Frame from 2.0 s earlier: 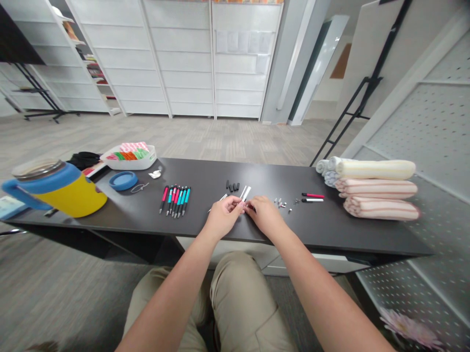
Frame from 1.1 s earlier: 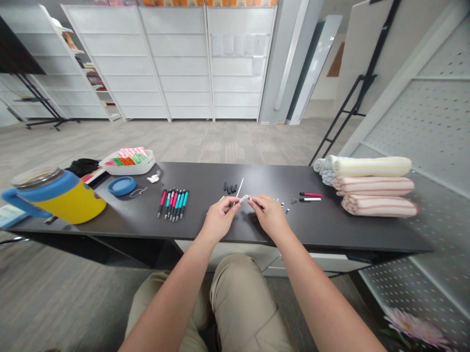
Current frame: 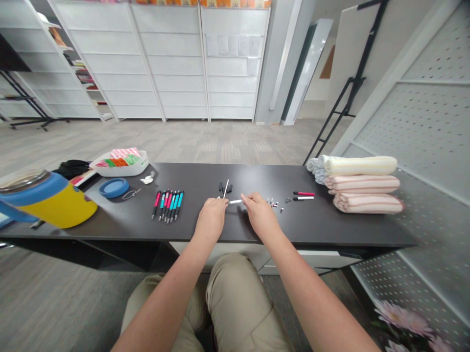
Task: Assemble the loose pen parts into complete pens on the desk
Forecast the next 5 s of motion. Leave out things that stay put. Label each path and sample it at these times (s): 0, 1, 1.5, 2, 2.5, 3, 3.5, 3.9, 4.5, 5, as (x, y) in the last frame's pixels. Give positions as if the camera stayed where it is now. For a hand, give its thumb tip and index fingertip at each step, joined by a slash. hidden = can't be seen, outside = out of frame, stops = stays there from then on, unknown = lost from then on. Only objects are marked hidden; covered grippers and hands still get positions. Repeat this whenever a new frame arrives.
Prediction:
white pen barrel: (235, 201) (225, 192) (221, 190) (232, 200) (232, 199) (234, 203) stops
thin white ink refill: (226, 189) (222, 186) (225, 185) (240, 201) (257, 197) (250, 200) stops
right hand: (247, 203)/(238, 197) (246, 202)/(241, 194) (242, 205)/(235, 196) (243, 203)/(240, 202) (254, 198)/(251, 196) (244, 203)/(241, 200) stops

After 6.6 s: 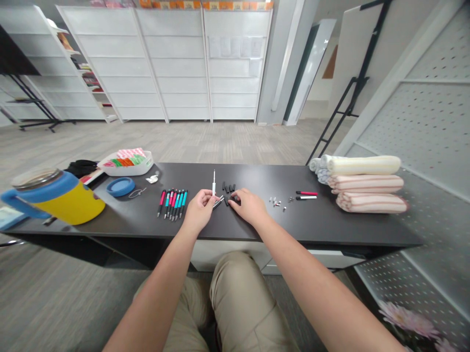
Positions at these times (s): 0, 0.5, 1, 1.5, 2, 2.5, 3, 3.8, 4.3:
white pen barrel: (214, 189) (215, 189) (223, 195) (224, 197) (227, 198) (220, 191) (219, 191) (219, 191) (223, 195)
thin white ink refill: (214, 177) (217, 178) (232, 187) (235, 192) (236, 194) (225, 180) (226, 180) (226, 181) (232, 186)
slim black pen front tube: hidden hidden hidden hidden hidden hidden (227, 202) (227, 200) (247, 184)
left hand: (216, 197)/(215, 196) (215, 198)/(215, 197) (219, 202)/(221, 200) (220, 203)/(224, 200) (222, 204)/(225, 202) (218, 200)/(219, 198) (218, 200)/(218, 198) (218, 200)/(218, 198) (220, 204)/(221, 201)
right hand: (230, 202)/(232, 198) (236, 197)/(237, 195) (243, 188)/(246, 189) (245, 187)/(247, 187) (239, 193)/(242, 189) (229, 205)/(224, 202) (228, 206)/(229, 203) (231, 201)/(232, 203) (248, 187)/(246, 185)

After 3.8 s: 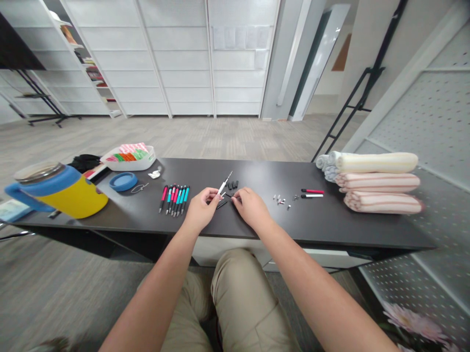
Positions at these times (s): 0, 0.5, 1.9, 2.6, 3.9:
white pen barrel: (222, 188) (226, 191) (230, 196) stops
slim black pen front tube: (230, 197) (250, 181) (242, 191) (240, 196) (239, 198)
right hand: (234, 198)/(234, 200) (251, 184)/(249, 182) (242, 191)/(241, 189) (238, 195)/(239, 199) (237, 194)/(238, 204)

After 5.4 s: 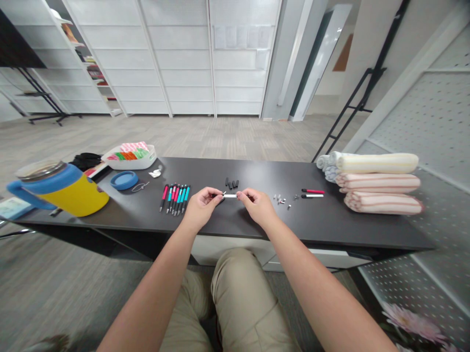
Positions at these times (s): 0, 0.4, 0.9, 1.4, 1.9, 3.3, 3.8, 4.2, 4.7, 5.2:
white pen barrel: (229, 196) (228, 196) (228, 197) (228, 197) (223, 191) (217, 177) (220, 185) stops
slim black pen front tube: (239, 197) (239, 196) (238, 196) (238, 197) (235, 187) (227, 173) (231, 183) stops
left hand: (224, 196)/(222, 195) (223, 196)/(222, 196) (224, 197)/(223, 196) (225, 198)/(223, 197) (219, 194)/(218, 193) (213, 178)/(212, 179) (216, 184)/(215, 185) stops
right hand: (238, 194)/(239, 201) (237, 194)/(239, 201) (236, 195)/(238, 201) (236, 196)/(237, 201) (247, 184)/(241, 187) (247, 186)/(245, 182) (248, 183)/(244, 180) (245, 184)/(241, 182) stops

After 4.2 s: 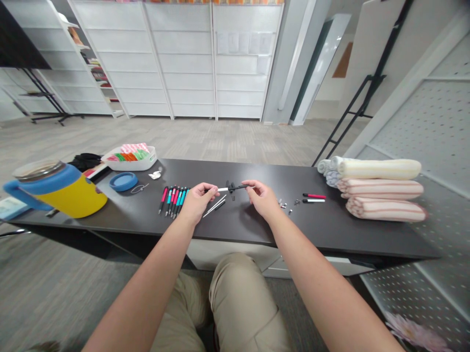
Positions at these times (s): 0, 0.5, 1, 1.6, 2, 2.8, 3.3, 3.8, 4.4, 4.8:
black rubber pen grip: (242, 186) (241, 186) (240, 188) (237, 192) (237, 189) (236, 192) stops
left hand: (218, 188)/(217, 189) (218, 187)/(216, 188) (220, 188)/(218, 190) (226, 197)/(224, 195) stops
right hand: (246, 188)/(242, 185) (245, 189)/(241, 186) (245, 189)/(240, 186) (242, 192)/(237, 189) (246, 187)/(250, 181) (243, 192)/(248, 183) (242, 194)/(247, 183) stops

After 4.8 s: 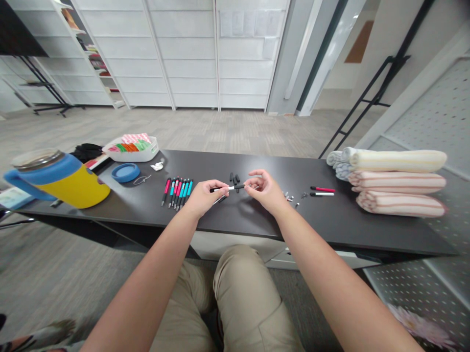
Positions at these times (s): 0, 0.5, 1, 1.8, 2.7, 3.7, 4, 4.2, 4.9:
small silver pen tip: hidden hidden hidden (304, 196) (304, 196) (251, 192) (251, 194) (252, 195) (246, 197)
left hand: (229, 189)/(229, 189) (230, 190)/(229, 189) (230, 189)/(229, 189) (229, 186)/(226, 185) (228, 186)/(226, 185) (231, 190)/(230, 188) (232, 192)/(231, 189) (232, 193)/(232, 189) (228, 186)/(224, 176)
right hand: (245, 188)/(250, 176) (244, 188)/(250, 177) (244, 188)/(250, 177) (312, 201)/(311, 193) (306, 198)/(306, 198) (252, 194)/(252, 193) (252, 194)/(251, 197) (252, 193)/(250, 201) (247, 196)/(246, 207)

